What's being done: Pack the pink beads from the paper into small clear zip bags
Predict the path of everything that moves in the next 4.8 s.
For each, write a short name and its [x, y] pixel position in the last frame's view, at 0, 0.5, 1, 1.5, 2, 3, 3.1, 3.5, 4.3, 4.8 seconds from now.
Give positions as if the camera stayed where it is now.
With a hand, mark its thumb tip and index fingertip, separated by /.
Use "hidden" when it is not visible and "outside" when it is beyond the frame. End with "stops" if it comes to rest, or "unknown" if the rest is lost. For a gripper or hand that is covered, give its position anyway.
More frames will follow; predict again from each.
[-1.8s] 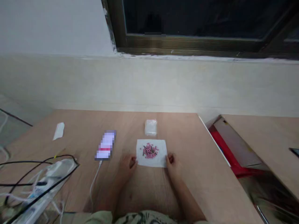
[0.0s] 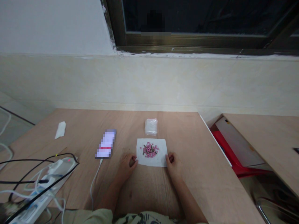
small clear zip bag: hidden hidden hidden [152, 127] [168, 149] [140, 156] [136, 158] [136, 160] [135, 157] [137, 156]
left hand: [136, 160]/[136, 159] [136, 161]/[136, 159] [136, 161]/[136, 159] [136, 161]/[136, 160] [136, 160]/[135, 160] [141, 164]/[139, 168] [141, 166]/[138, 170] [133, 161]/[132, 162] [139, 163]/[138, 152] [141, 162]/[140, 151]
right hand: [167, 155]/[168, 159] [167, 155]/[168, 158] [154, 133]/[152, 126] [160, 128]/[157, 127] [175, 150]/[174, 154] [142, 160]/[142, 164] [141, 161]/[141, 165] [141, 165]/[141, 170] [158, 152]/[157, 151] [151, 152]/[150, 152]

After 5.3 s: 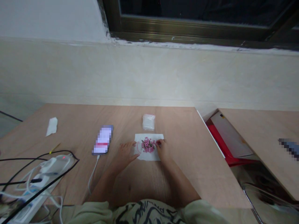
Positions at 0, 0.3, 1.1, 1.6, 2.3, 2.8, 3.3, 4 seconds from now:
left hand: [137, 154]/[137, 144] [139, 154]/[138, 144] [140, 154]/[139, 143] [138, 155]/[137, 145] [139, 153]/[137, 143] [141, 154]/[139, 144] [139, 154]/[138, 144] [132, 144]/[132, 139]
right hand: [157, 143]/[156, 143] [147, 144]/[147, 142] [148, 144]/[147, 144] [156, 142]/[154, 141] [155, 147]/[155, 147] [147, 146]/[146, 145] [155, 143]/[154, 143] [147, 142]/[146, 144]

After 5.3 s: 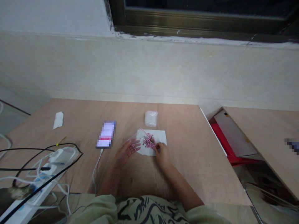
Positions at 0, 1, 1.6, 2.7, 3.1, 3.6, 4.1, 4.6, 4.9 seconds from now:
small clear zip bag: [140, 141] [143, 141] [145, 138] [145, 141] [144, 142] [145, 148] [170, 142] [180, 145] [180, 145]
left hand: [132, 141]/[135, 140] [137, 142]/[139, 141] [139, 143]/[140, 140] [140, 136]/[140, 138] [140, 138]/[141, 141] [143, 143]/[143, 146] [138, 141]/[140, 141] [134, 147]/[136, 146] [134, 147]/[135, 146]
right hand: [154, 147]/[154, 147] [150, 136]/[148, 138] [154, 133]/[153, 135] [149, 134]/[151, 137] [146, 137]/[148, 139] [148, 141]/[148, 144] [169, 140]/[169, 144] [154, 125]/[154, 117] [156, 119]/[154, 119]

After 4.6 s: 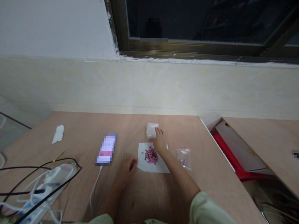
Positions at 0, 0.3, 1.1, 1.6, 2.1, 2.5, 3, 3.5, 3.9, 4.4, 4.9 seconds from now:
small clear zip bag: hidden [153, 130] [149, 159] [145, 167] [143, 165] [137, 161] [137, 157] [137, 157] [136, 156] stops
left hand: [136, 163]/[138, 162] [136, 163]/[138, 161] [145, 160]/[144, 163] [142, 164]/[141, 167] [142, 170]/[148, 159] [142, 168]/[141, 154] [141, 162]/[140, 150] [140, 163]/[139, 151] [139, 161]/[138, 150] [139, 162]/[138, 150] [141, 160]/[139, 149]
right hand: [156, 137]/[156, 130] [158, 132]/[156, 131] [157, 156]/[159, 156] [148, 162]/[151, 169] [149, 164]/[150, 167] [155, 149]/[154, 150] [152, 148]/[152, 149] [151, 147]/[151, 147] [150, 147]/[150, 147] [152, 148]/[150, 149] [152, 149]/[152, 147]

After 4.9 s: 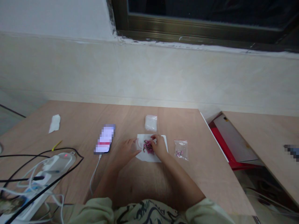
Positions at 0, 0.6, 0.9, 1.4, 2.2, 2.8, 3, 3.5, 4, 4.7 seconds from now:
small clear zip bag: [136, 146] [137, 149] [140, 147] [140, 148] [140, 146] [141, 149] [142, 148] [143, 148] [141, 143] [141, 146]
left hand: [139, 150]/[137, 140] [139, 154]/[138, 144] [142, 152]/[140, 142] [131, 146]/[137, 145] [135, 147]/[134, 145] [138, 148]/[137, 146] [138, 146]/[138, 143] [138, 151]/[139, 148] [136, 145]/[136, 144] [134, 148]/[134, 147]
right hand: [151, 141]/[150, 139] [155, 145]/[155, 145] [146, 143]/[146, 143] [151, 143]/[149, 146] [154, 156]/[154, 154] [150, 145]/[150, 144] [149, 146]/[147, 145] [154, 146]/[152, 143] [153, 151]/[152, 150] [156, 153]/[154, 153]

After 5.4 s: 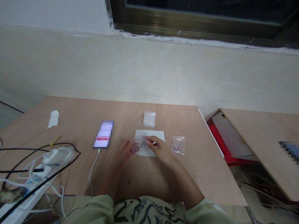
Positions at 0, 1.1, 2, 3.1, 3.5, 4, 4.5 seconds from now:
small clear zip bag: [139, 144] [134, 144] [139, 144] [142, 142] [140, 138] stops
left hand: [135, 143]/[136, 141] [131, 143]/[131, 142] [135, 142]/[135, 141] [136, 146]/[137, 143] [134, 141]/[135, 138] [128, 138]/[133, 137] [132, 139]/[135, 137]
right hand: [147, 142]/[143, 139] [152, 139]/[152, 138] [147, 137]/[145, 137] [151, 139]/[149, 137] [156, 134]/[155, 133] [152, 136]/[151, 136] [155, 138]/[155, 138]

